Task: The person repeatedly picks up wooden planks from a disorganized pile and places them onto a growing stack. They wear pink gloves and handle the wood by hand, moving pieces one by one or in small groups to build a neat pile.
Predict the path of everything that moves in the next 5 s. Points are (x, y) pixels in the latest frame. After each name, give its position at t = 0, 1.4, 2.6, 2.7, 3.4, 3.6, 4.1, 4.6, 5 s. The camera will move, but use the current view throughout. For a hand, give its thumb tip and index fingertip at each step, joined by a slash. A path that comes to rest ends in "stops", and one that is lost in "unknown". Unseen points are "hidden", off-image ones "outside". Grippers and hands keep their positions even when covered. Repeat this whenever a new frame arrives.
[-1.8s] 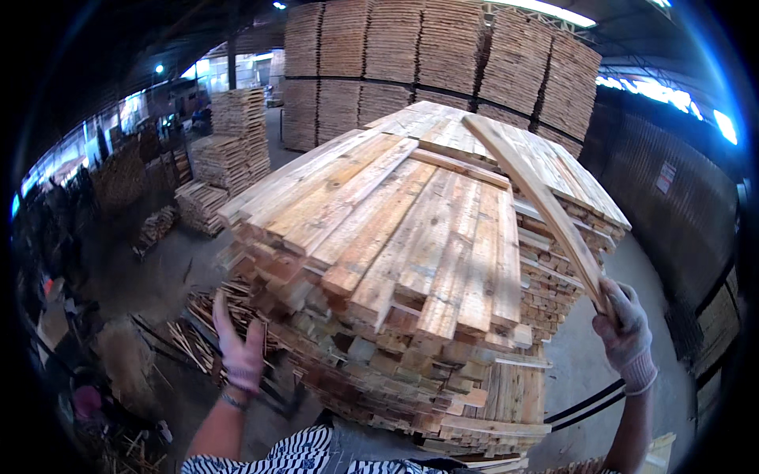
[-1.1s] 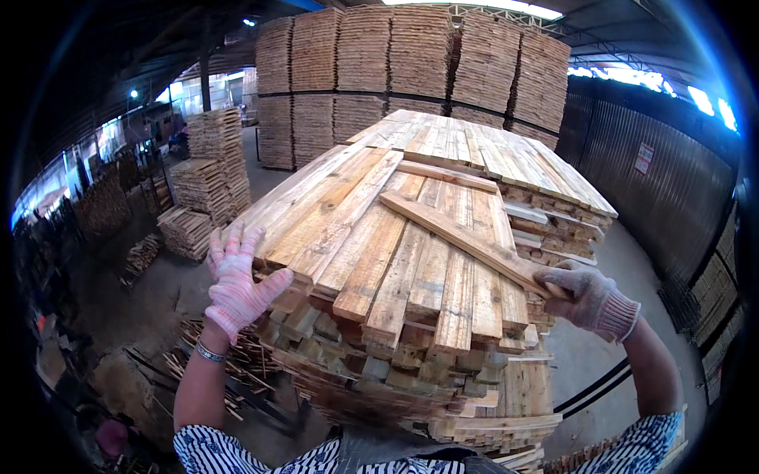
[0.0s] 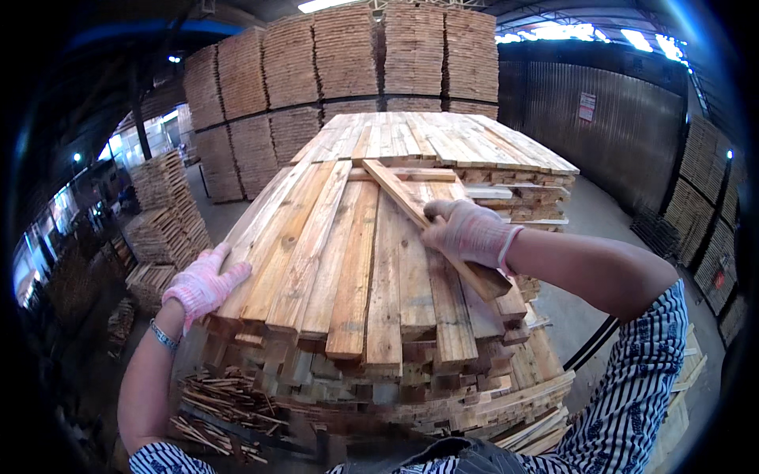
short wooden spacer plank: (422, 218) (407, 230) (370, 320) (361, 317) (349, 326) stops
bundle of wooden planks: (282, 231) (282, 247) (282, 230) (283, 229) (283, 228) (269, 237) (273, 238) (289, 233) (265, 197)
pale wooden plank: (314, 237) (314, 237) (314, 237) (314, 237) (314, 237) (318, 224) (314, 258) (326, 277) (320, 218)
left hand: (248, 268)/(222, 248) (283, 321)/(244, 259) (280, 262)/(257, 239) (281, 262)/(258, 241) (267, 259)/(236, 235) (254, 245)/(235, 234) (262, 220)/(259, 230) (282, 215)/(282, 204) (242, 171)/(291, 182)
right hand: (430, 235)/(432, 215) (462, 271)/(442, 236) (545, 310)/(521, 299) (536, 307)/(510, 297) (350, 264)/(287, 262) (340, 265)/(286, 256) (307, 234)/(311, 199) (300, 228)/(325, 224) (289, 177)/(285, 188)

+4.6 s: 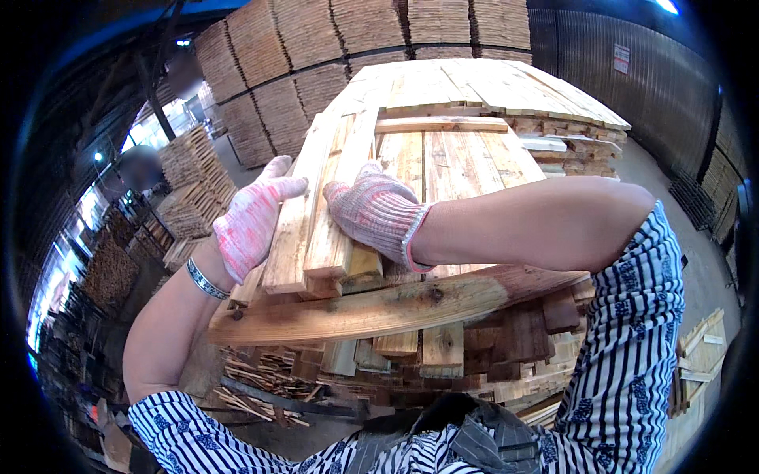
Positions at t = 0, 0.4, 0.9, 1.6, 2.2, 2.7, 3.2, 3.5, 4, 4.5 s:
short wooden spacer plank: (397, 308) (397, 308) (397, 308) (397, 308) (397, 308) (272, 317) (274, 263) (408, 240) (378, 236) (378, 236)
bundle of wooden planks: (318, 196) (285, 158) (298, 122) (260, 123) (255, 121) (287, 116) (296, 115) (315, 118) (269, 150) (329, 192)
pale wooden plank: (365, 243) (356, 174) (403, 161) (386, 207) (400, 308) (363, 251) (353, 238) (332, 235) (341, 238) (420, 208)
left hand: (306, 177)/(307, 163) (251, 132)/(314, 136) (264, 127)/(318, 130) (246, 107)/(307, 101) (230, 99)/(291, 90) (270, 98)/(309, 84) (291, 107)/(326, 88) (276, 105)/(315, 88) (273, 150)/(293, 107) (330, 177)/(323, 167)
right hand: (331, 189)/(360, 182) (311, 132)/(309, 145) (358, 129)/(371, 154) (451, 241)/(408, 211) (434, 298)/(363, 267) (391, 279)/(321, 233) (375, 260)/(337, 228) (343, 261)/(333, 234) (366, 247)/(353, 226) (414, 190)/(397, 150)

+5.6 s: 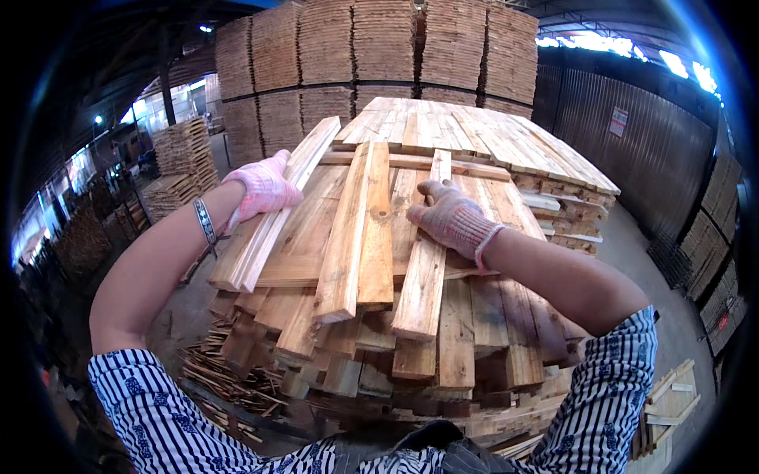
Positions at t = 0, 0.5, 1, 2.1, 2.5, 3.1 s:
bundle of wooden planks: (338, 219) (338, 218) (328, 217) (314, 225) (310, 223) (300, 218)
pale wooden plank: (428, 243) (435, 240) (404, 240) (394, 248) (394, 248) (356, 239)
left hand: (300, 201)/(288, 170) (334, 204)/(318, 167) (292, 199)/(284, 188) (301, 198)/(294, 185) (302, 196)/(298, 190) (306, 184)/(296, 189)
right hand: (412, 210)/(428, 189) (412, 211)/(424, 188) (386, 207)/(389, 192) (324, 203)/(331, 192) (330, 204)/(345, 200) (335, 196)/(361, 183)

